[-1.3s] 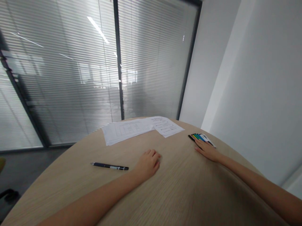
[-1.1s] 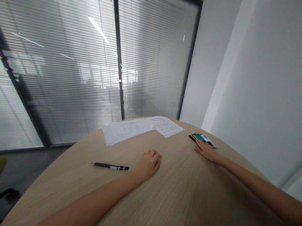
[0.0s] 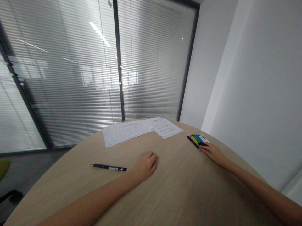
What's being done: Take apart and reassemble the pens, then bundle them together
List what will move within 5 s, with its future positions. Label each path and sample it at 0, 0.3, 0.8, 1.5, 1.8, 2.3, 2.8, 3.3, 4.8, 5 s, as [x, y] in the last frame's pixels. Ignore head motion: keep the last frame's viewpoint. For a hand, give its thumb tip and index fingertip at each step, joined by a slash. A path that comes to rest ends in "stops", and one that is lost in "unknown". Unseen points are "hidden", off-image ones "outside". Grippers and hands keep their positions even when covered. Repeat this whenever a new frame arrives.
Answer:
black pen barrel: [109, 167] [109, 167] [109, 167] [118, 169] [133, 149] [151, 134] [149, 143] [151, 145] [165, 157] [168, 152]
left hand: [155, 163]/[158, 160] [155, 163]/[157, 161] [134, 167]/[145, 161] [114, 168]/[117, 172] [138, 141]/[139, 144] [151, 113]/[151, 121] [148, 126]/[150, 124] [150, 127]/[152, 126] [156, 138]/[160, 145] [162, 138]/[164, 142]
right hand: [202, 149]/[199, 147] [202, 148]/[199, 144] [177, 173]/[171, 167] [178, 174]/[171, 163] [178, 174]/[170, 164] [179, 174]/[171, 165] [179, 175]/[172, 166] [180, 175]/[173, 167] [173, 175]/[174, 178] [176, 167]/[177, 173]

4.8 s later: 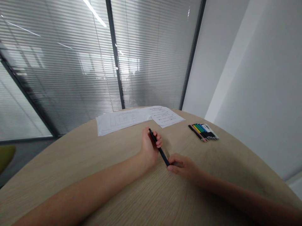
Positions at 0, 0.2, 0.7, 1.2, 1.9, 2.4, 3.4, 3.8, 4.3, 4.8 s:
black pen barrel: [159, 148] [163, 143] [167, 147] [168, 149] [167, 148] [168, 148] [166, 148] [166, 146] [166, 146] [164, 144]
left hand: [149, 127]/[154, 135] [156, 127]/[159, 131] [161, 151]/[159, 151] [160, 150]/[157, 154] [159, 145]/[158, 159] [157, 144]/[156, 155] [155, 141]/[155, 155] [155, 140]/[155, 154] [154, 140]/[155, 154] [152, 139]/[154, 152]
right hand: [168, 167]/[169, 170] [172, 158]/[173, 165] [186, 141]/[190, 153] [185, 144]/[188, 156] [185, 146]/[186, 154] [183, 145]/[188, 157] [182, 146]/[180, 152] [180, 148]/[180, 147] [181, 147]/[181, 150] [184, 144]/[184, 142]

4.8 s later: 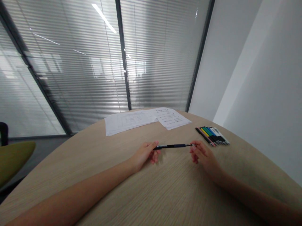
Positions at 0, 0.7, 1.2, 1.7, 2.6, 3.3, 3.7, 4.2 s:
black pen barrel: [170, 146] [165, 141] [163, 143] [178, 171] [174, 167] [174, 167] [179, 168] [176, 168]
pen ink refill: [188, 145] [189, 140] [180, 144] [175, 149] [172, 155] [166, 147] [169, 150] [169, 150]
metal pen tip cone: [193, 145] [203, 139] [194, 146] [189, 153] [187, 155] [186, 154] hidden hidden
left hand: [158, 141]/[160, 154] [153, 139]/[155, 148] [152, 139]/[151, 148] [167, 168]/[164, 169] [159, 155]/[159, 157] [154, 149]/[155, 147] [176, 168]/[173, 168] [179, 178]/[176, 183]
right hand: [192, 147]/[191, 146] [202, 139]/[202, 140] [193, 148]/[193, 147] [190, 153]/[187, 154] [188, 156]/[185, 157] [188, 156]/[185, 155] [188, 171]/[182, 169] [186, 178]/[181, 176]

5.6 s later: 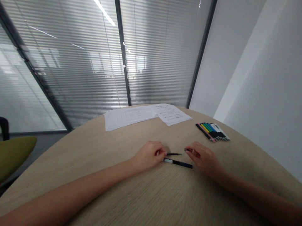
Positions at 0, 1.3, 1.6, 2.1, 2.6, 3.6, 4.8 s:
black pen barrel: [175, 162] [175, 162] [175, 162] [174, 163] [175, 164] [170, 145] [159, 134]
pen ink refill: [170, 154] [169, 154] [169, 154] [169, 153] [172, 155] [189, 144] [188, 136]
left hand: [165, 154]/[163, 158] [155, 146]/[155, 147] [157, 146]/[154, 148] [162, 155]/[161, 153] [166, 168]/[160, 163] [161, 147]/[161, 147] [152, 137]/[153, 137]
right hand: [187, 152]/[186, 152] [198, 154]/[189, 154] [189, 154]/[183, 152] [186, 159]/[179, 157] [184, 161]/[180, 161] [195, 145]/[193, 147] [200, 139]/[199, 139]

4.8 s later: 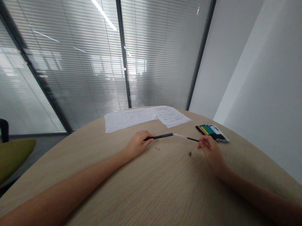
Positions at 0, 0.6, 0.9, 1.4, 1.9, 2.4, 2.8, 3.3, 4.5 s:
black pen barrel: [159, 136] [160, 137] [160, 138] [161, 140] [162, 138] [166, 145] [173, 153] [171, 149] [170, 151]
pen ink refill: [188, 138] [187, 139] [188, 139] [188, 141] [190, 138] [184, 145] [192, 155] [191, 150] [190, 152]
left hand: [152, 139]/[153, 139] [152, 140]/[153, 140] [153, 140]/[153, 140] [153, 141]/[154, 141] [154, 142]/[154, 140] [156, 146]/[157, 144] [163, 154]/[164, 152] [162, 150]/[162, 149] [161, 153]/[163, 145]
right hand: [200, 141]/[199, 141] [199, 142]/[198, 142] [200, 142]/[198, 142] [199, 140]/[197, 141] [206, 139]/[204, 137] [200, 148]/[197, 147] [198, 161]/[192, 161] [196, 154]/[194, 152] [194, 153]/[193, 156]

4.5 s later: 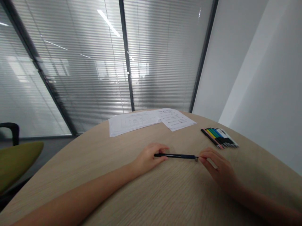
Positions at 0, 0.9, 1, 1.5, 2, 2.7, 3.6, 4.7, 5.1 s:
black pen barrel: [175, 156] [161, 133] [160, 133] [160, 135] [165, 139] [167, 143] [170, 145] stops
small pen spring: [162, 154] [162, 154] [162, 154] [161, 154] [185, 137] [186, 138] [187, 143] hidden hidden
left hand: [166, 158]/[168, 150] [159, 142]/[161, 141] [159, 142]/[160, 141] [159, 142]/[161, 140] [159, 145]/[161, 142] [160, 147]/[163, 145] [161, 150]/[164, 148] stops
right hand: [201, 159]/[200, 162] [187, 166]/[180, 164] [178, 166]/[173, 163] [164, 154]/[164, 157] [190, 137]/[186, 138] [191, 140]/[187, 140] [190, 144]/[187, 139] [198, 150]/[194, 145] [199, 158]/[194, 158]

